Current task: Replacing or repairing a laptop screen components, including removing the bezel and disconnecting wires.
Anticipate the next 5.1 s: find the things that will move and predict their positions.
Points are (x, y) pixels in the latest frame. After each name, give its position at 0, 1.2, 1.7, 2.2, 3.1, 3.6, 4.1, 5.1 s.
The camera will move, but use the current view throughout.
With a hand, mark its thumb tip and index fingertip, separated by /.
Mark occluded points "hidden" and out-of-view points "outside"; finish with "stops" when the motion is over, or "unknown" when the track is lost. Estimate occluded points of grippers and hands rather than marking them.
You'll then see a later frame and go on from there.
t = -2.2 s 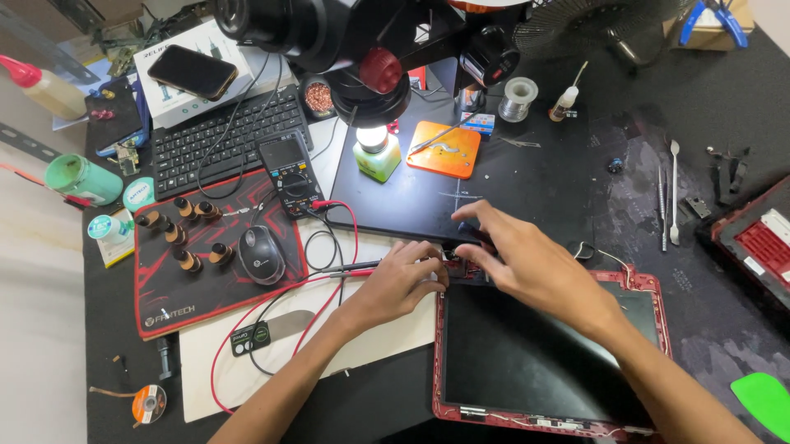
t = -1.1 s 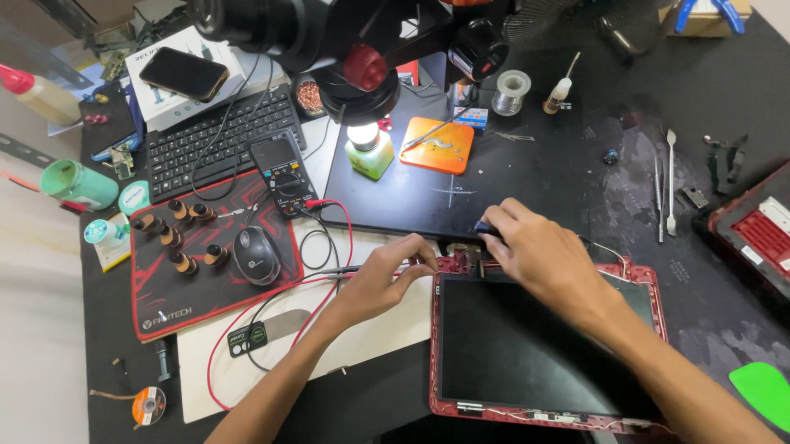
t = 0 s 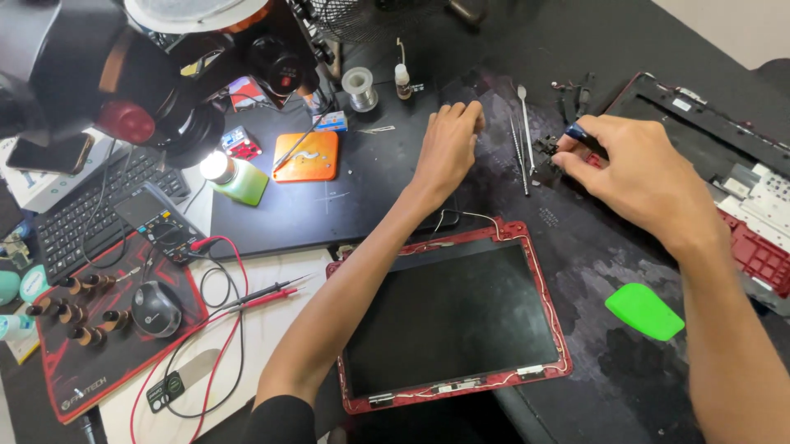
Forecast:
blue-handled screwdriver: (580, 136) (459, 221) (440, 235) (450, 237) (565, 122) (543, 135) (555, 235) (542, 222)
small black hinge: (447, 218) (435, 237) (429, 238) (426, 240) (544, 142) (541, 143) stops
white antenna wire: (481, 217) hidden hidden (427, 228) (461, 222) (455, 216) (445, 219) (445, 219)
left hand: (472, 136)/(478, 125) (419, 258)/(425, 216) (418, 260)/(416, 226) (414, 249)/(409, 235) (427, 240)/(428, 222) (424, 237)/(424, 225) (429, 266)/(420, 243) (418, 293)/(402, 252)
right hand: (561, 159)/(572, 145) (441, 237)/(448, 224) (424, 273)/(433, 232) (431, 255)/(441, 241) (556, 142)/(561, 130) (546, 148)/(559, 138) (534, 213)/(544, 170) (507, 310)/(545, 247)

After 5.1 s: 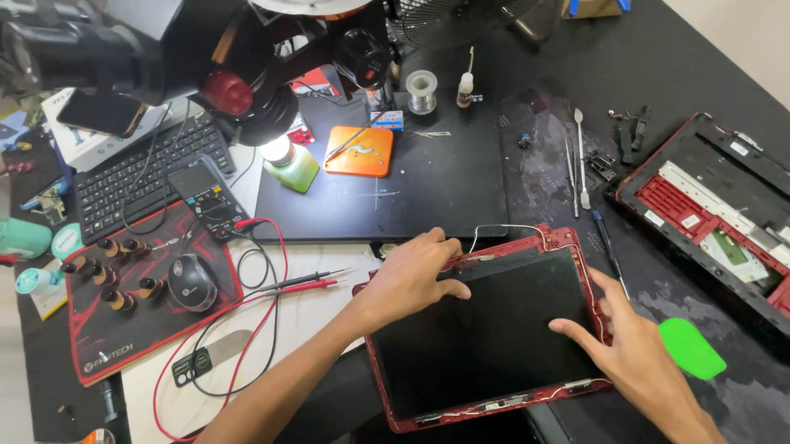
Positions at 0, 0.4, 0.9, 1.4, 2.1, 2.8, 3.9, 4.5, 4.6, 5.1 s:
red laptop lid cover: (484, 331) (498, 283) (471, 241) (482, 235) (482, 234) (477, 231) (478, 229) (493, 236) (503, 240) (502, 248)
LCD screen panel: (485, 333) (499, 285) (474, 241) (485, 233) (485, 232) (481, 231) (402, 193) (398, 196) (402, 199) (405, 197)
white antenna wire: (512, 226) (475, 169) (394, 159) (403, 161) (403, 159) (384, 163) hidden hidden hidden hidden
left hand: (466, 298)/(452, 256) (442, 247)/(436, 246) (411, 229)/(401, 220) (415, 250)/(393, 219) (423, 213)/(425, 195) (422, 226)/(420, 203) (370, 178)/(397, 164) (384, 215)/(377, 174) (387, 217)/(379, 177) (381, 217)/(379, 171)
right hand: (551, 325)/(592, 269) (597, 263)/(629, 210) (547, 284)/(541, 255) (550, 270)/(544, 243) (562, 191)/(537, 182) (558, 185)/(534, 176) (410, 172)/(412, 130) (467, 230)/(465, 200) (476, 237)/(472, 209) (467, 195)/(457, 191)

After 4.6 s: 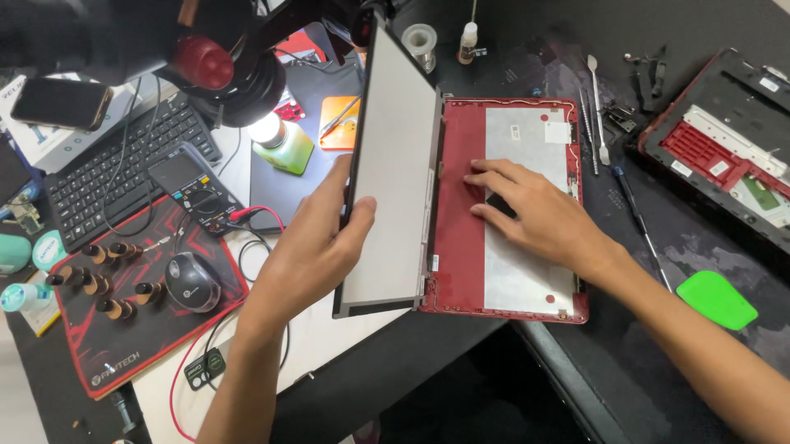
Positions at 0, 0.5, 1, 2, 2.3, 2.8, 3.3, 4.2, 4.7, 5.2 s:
red laptop lid cover: (506, 210) (463, 200) stops
LCD screen panel: (390, 179) (396, 176) (379, 184) (361, 181) (371, 177) (586, 212) (737, 187) outside (789, 98) outside
left hand: (374, 201)/(363, 155) (369, 202)/(361, 148) (361, 206)/(346, 154) (338, 207)/(329, 157) (345, 216)/(337, 163) (452, 295)/(507, 247) (615, 234)/(651, 127) (777, 113)/(777, 122) outside (695, 40)/(736, 70)
right hand: (476, 211)/(470, 180) (462, 164)/(452, 161) (447, 164)/(440, 171) (444, 169)/(445, 180) (449, 167)/(444, 176) (756, 113)/(604, 149) outside outside outside outside

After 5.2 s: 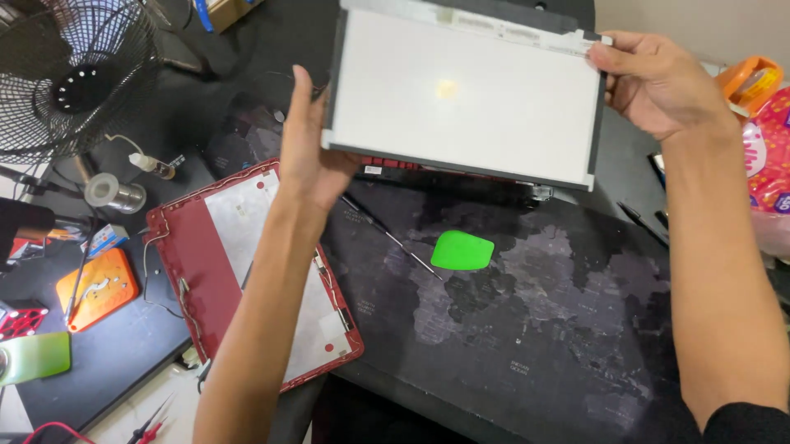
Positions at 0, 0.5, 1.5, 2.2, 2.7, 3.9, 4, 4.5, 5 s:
red laptop lid cover: (247, 274) (247, 274) (247, 274) (247, 274) (247, 274) (254, 285) (253, 286) (223, 335) (253, 376)
LCD screen panel: (464, 92) (464, 115) (468, 127) (479, 104) (471, 112) (469, 103) stops
black screen bezel: hidden hidden (467, 127) (477, 105) (469, 116) (467, 107) stops
white antenna wire: (147, 247) (147, 247) (147, 247) (147, 247) hidden (132, 238) (128, 239) (159, 227) (248, 256)
left hand: (300, 70)/(365, 69) (366, 113)/(358, 86) (357, 123)/(349, 96) (358, 125)/(340, 95) (162, 231)/(141, 202) (120, 283)/(83, 254) (120, 284)/(80, 252) (128, 290)/(96, 258) (211, 305)/(202, 275)
right hand: (599, 48)/(580, 51) (572, 74)/(572, 60) (578, 89)/(586, 64) (548, 87)/(568, 64) (482, 122)/(480, 100) (271, 227)/(269, 184) (267, 226)/(270, 194) (304, 367)/(301, 352) (334, 412)/(328, 402)

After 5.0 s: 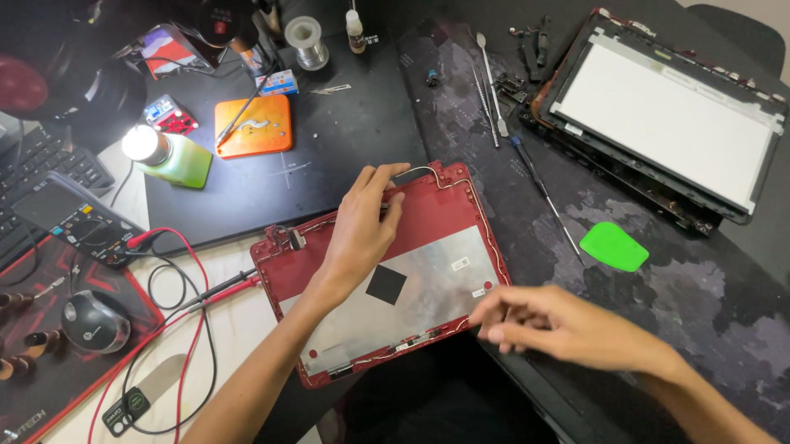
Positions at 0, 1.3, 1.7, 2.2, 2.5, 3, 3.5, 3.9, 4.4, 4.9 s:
red laptop lid cover: (383, 274) (395, 305) stops
metal tweezers: (486, 106) (518, 160) (528, 152) (489, 176) (490, 177) (491, 179) (487, 182) (490, 178) stops
white antenna wire: (420, 169) (424, 197) (452, 217) (440, 221) (442, 221) stops
left hand: (400, 195)/(406, 165) (408, 211)/(425, 176) (435, 204)/(438, 183) (417, 205)/(427, 188) (416, 207)/(427, 190) (417, 206)/(425, 193) (422, 209)/(431, 197) (429, 213)/(431, 197) (422, 211)/(435, 200) (432, 211)/(432, 201)
right hand: (492, 330)/(474, 321) (533, 155)/(551, 156) (504, 160)/(507, 146) (475, 184)/(482, 170) (474, 186)/(481, 173) (476, 187)/(482, 175) stops

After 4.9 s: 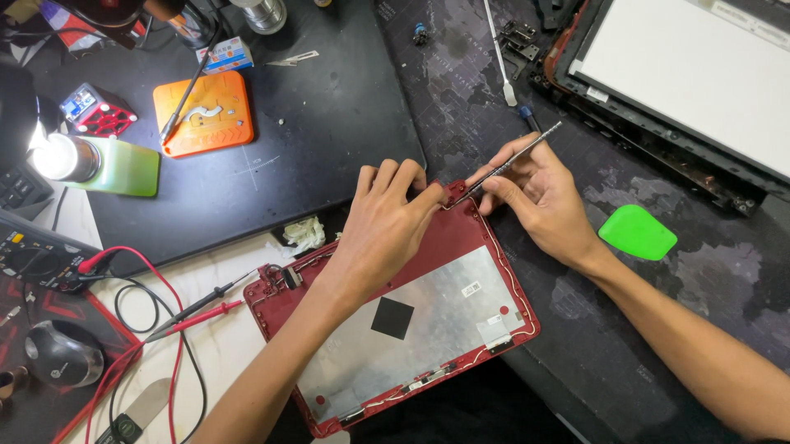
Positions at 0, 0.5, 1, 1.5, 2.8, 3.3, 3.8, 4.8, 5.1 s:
metal tweezers: (509, 163) (510, 160) (521, 152) (507, 163) (541, 172) (545, 172) (537, 179) (581, 233) (574, 234)
white antenna wire: (447, 207) (448, 210) (447, 206) (447, 207) (461, 203) (463, 204) (474, 216) (482, 217) (478, 233)
left hand: (435, 211)/(434, 198) (439, 218)/(436, 197) (430, 212)/(434, 196) (428, 208)/(434, 196) (447, 212)/(446, 203) (449, 220)/(450, 203) (460, 229)/(457, 213) (463, 231)/(462, 215) (465, 233)/(464, 213)
right hand: (491, 181)/(496, 164) (494, 176)/(499, 160) (504, 167)/(510, 150) (490, 182)/(495, 163) (521, 182)/(533, 168) (523, 181)/(536, 169) (520, 194)/(531, 179) (561, 240)/(573, 228) (559, 243)/(567, 231)

